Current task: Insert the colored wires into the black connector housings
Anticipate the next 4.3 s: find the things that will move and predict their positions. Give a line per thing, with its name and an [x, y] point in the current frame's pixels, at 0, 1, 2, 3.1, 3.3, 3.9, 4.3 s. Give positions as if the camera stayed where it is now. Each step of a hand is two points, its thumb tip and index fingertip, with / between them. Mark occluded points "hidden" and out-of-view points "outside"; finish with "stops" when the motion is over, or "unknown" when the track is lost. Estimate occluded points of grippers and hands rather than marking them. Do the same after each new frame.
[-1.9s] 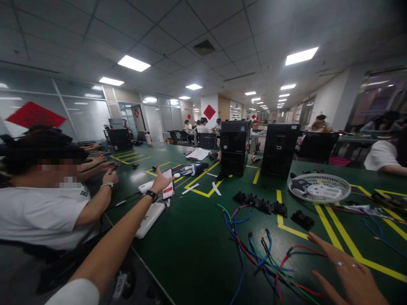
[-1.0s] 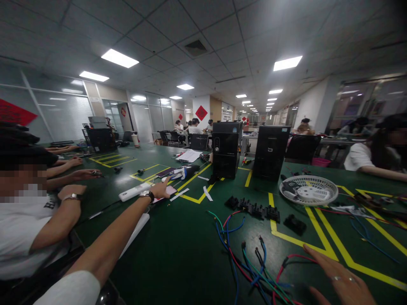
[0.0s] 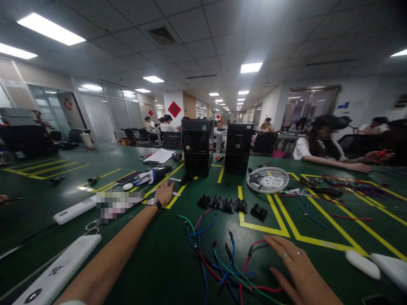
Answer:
black connector housing: [259, 212] [275, 212] [292, 219] stops
bunch of colored wires: [223, 263] [223, 263] [236, 268] [280, 280] [293, 281] [315, 283] outside
red wire: [251, 250] [251, 250] [254, 272] hidden hidden hidden hidden
left hand: [183, 189]/[182, 183] [241, 198]/[241, 187] [200, 239]/[208, 225] [261, 252]/[285, 251] [252, 239]/[262, 239] [285, 279]/[289, 286] outside
right hand: [276, 268]/[266, 240] [276, 223]/[271, 209] [263, 239]/[266, 249] outside/[283, 283] outside/[303, 299] [343, 287]/[333, 262] outside

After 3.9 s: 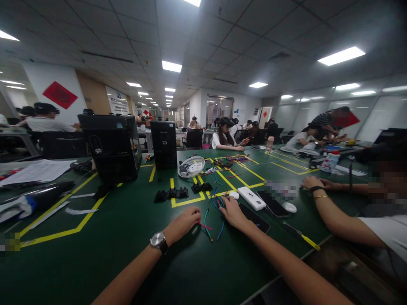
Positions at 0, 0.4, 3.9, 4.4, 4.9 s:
bunch of colored wires: [216, 215] [229, 219] [235, 212] [235, 212] [247, 212]
left hand: [198, 220]/[201, 223] [219, 218]/[226, 214] unknown
right hand: [224, 208]/[221, 199] [254, 222]/[250, 216] unknown

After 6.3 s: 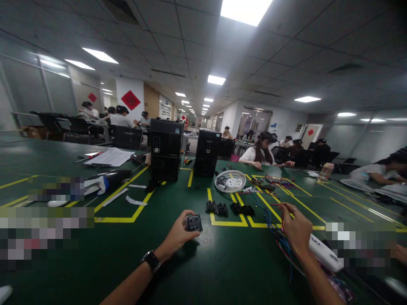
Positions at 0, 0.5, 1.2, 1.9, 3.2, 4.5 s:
black connector housing: [193, 223] [196, 223] [190, 230] [191, 234] [194, 235] [185, 242]
red wire: [275, 199] [312, 210] [234, 271] [233, 270] [232, 271] [235, 279]
left hand: [200, 233]/[196, 215] [203, 234]/[197, 213] [184, 224]/[188, 218] [183, 228]/[193, 223] [186, 233]/[194, 223] [186, 225]/[191, 231]
right hand: [283, 207]/[282, 205] [313, 208]/[307, 203] [191, 243]/[188, 255] [194, 243]/[194, 258] [194, 245]/[193, 262] [187, 255]/[185, 271]

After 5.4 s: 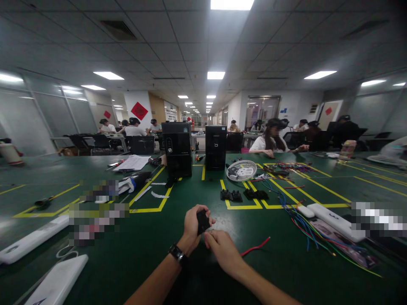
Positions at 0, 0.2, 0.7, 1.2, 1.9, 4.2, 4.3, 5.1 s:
black connector housing: [203, 221] [202, 221] [202, 221] [203, 223] [202, 222] [192, 211] [191, 213] [184, 210]
red wire: [249, 251] [247, 250] [246, 250] [244, 253] [243, 250] [151, 234] [151, 232] [141, 231]
left hand: [201, 205]/[207, 210] [202, 206]/[207, 211] [202, 206]/[208, 213] [202, 206]/[207, 212] [202, 204]/[208, 211] [196, 193]/[196, 205] [194, 194]/[193, 205] [141, 281]/[156, 263]
right hand: [206, 233]/[207, 249] [205, 233]/[206, 251] [203, 235]/[205, 252] [202, 234]/[203, 252] [203, 235]/[204, 254] [237, 218]/[233, 220] [282, 214]/[280, 214] [295, 220]/[292, 220]

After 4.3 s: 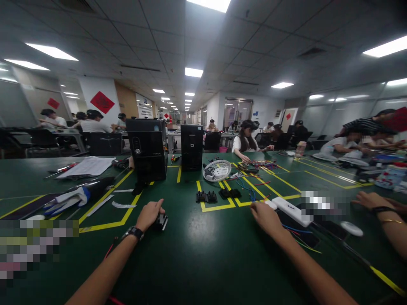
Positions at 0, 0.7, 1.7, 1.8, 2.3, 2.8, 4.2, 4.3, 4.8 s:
black connector housing: [161, 222] [150, 221] stops
black connector housing: [201, 197] [201, 197] [201, 197] [201, 197] [200, 196] [190, 222] [184, 222] [185, 222] [188, 225]
red wire: [109, 252] [77, 292] stops
red wire: hidden [260, 213] [226, 207] [226, 208] [232, 232] [215, 252] [192, 232] [192, 233] [190, 236]
left hand: [166, 200]/[165, 212] outside/[112, 293] [168, 200]/[167, 196] [171, 197]/[170, 193] [204, 199]/[201, 192] [198, 227]/[187, 217] [185, 224]/[186, 209] [183, 222]/[186, 210] [179, 218]/[189, 212]
right hand: [251, 210]/[250, 211] [262, 214]/[260, 214] [226, 206]/[224, 207] [225, 207]/[223, 209] [223, 209]/[222, 214] [206, 221]/[207, 229] [193, 231]/[193, 244] [191, 232]/[193, 246] [190, 232]/[196, 250]

